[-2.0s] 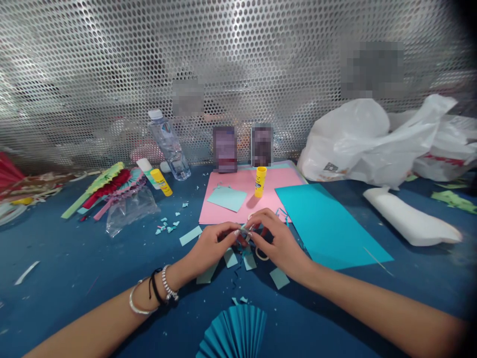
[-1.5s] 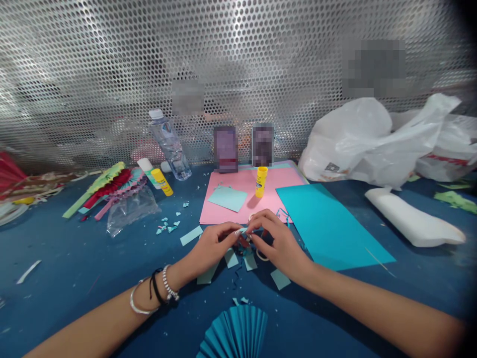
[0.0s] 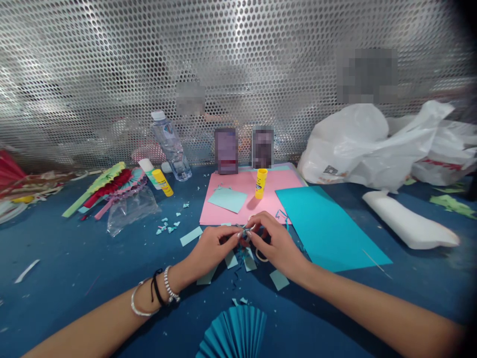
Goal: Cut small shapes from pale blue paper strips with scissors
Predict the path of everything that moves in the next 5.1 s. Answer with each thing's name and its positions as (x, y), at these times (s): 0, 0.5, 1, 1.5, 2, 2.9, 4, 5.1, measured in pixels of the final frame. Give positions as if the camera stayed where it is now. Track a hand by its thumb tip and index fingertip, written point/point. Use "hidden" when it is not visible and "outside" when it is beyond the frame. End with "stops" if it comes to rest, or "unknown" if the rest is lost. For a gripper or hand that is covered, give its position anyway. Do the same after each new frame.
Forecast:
right hand: (252, 233)/(248, 230) (251, 232)/(247, 229) (253, 233)/(247, 231) (253, 234)/(246, 232) (253, 232)/(248, 227) (253, 234)/(248, 231) (252, 238)/(244, 232) (249, 238)/(246, 242)

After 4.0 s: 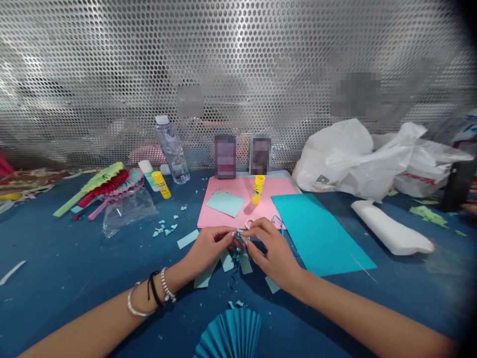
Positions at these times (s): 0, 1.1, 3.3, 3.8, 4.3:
tiny folded pale blue paper shape: (239, 235) (241, 240) (173, 204) hidden hidden
left hand: (238, 234)/(245, 239) (237, 246)/(242, 240) (174, 205)/(176, 204) (164, 224)/(173, 217) (179, 232)/(187, 222)
right hand: (250, 242)/(242, 236) (246, 242)/(243, 246) unknown

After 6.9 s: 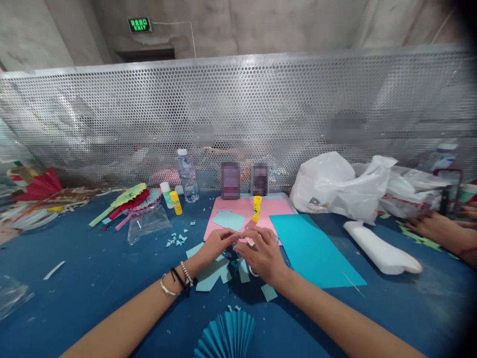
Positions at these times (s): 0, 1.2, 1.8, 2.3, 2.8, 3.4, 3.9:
small pale blue paper square: (240, 239) (237, 241) (241, 243) (239, 244) (230, 227) (237, 232) (240, 231)
left hand: (240, 235)/(243, 239) (238, 238)/(240, 237) (239, 238)/(240, 237) (240, 240)/(240, 238) (229, 224)/(229, 220) (237, 230)/(235, 226) (237, 235)/(238, 221)

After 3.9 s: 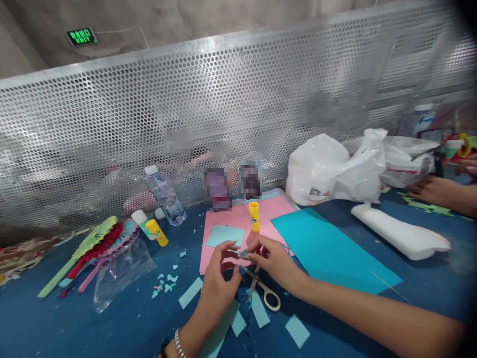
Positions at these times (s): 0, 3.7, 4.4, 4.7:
left hand: (240, 263)/(237, 243) (243, 259)/(246, 261) stops

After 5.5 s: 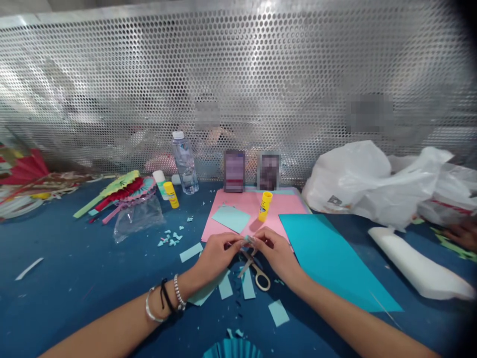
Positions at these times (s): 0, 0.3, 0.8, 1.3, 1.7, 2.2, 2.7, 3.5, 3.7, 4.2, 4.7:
left hand: (246, 241)/(252, 239) (248, 247)/(251, 244) (249, 248)/(254, 250) (246, 244)/(250, 251) (246, 243)/(249, 250) (243, 241)/(246, 245) (243, 239)/(245, 238) stops

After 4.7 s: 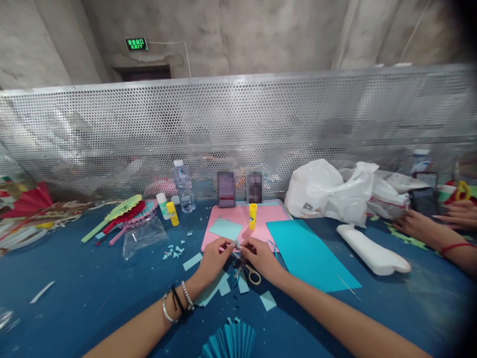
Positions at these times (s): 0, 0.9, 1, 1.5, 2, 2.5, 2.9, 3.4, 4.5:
small pale blue paper square: (238, 245) (236, 249) (237, 248) (238, 252) (244, 264) (242, 262) (240, 260) stops
left hand: (235, 242)/(239, 245) (235, 244)/(236, 246) (236, 245)/(237, 247) (239, 250)/(239, 252) (243, 262)/(242, 266) (242, 262)/(242, 263) (242, 259)/(241, 263) (243, 260)/(240, 264) (241, 252)/(241, 262)
right hand: (241, 248)/(242, 253) (238, 252)/(239, 252) (239, 249)/(242, 254) (238, 251)/(246, 257) (246, 270)/(248, 266) (243, 267)/(247, 269) (240, 264)/(244, 266) (241, 266)/(243, 265) (243, 258)/(246, 263)

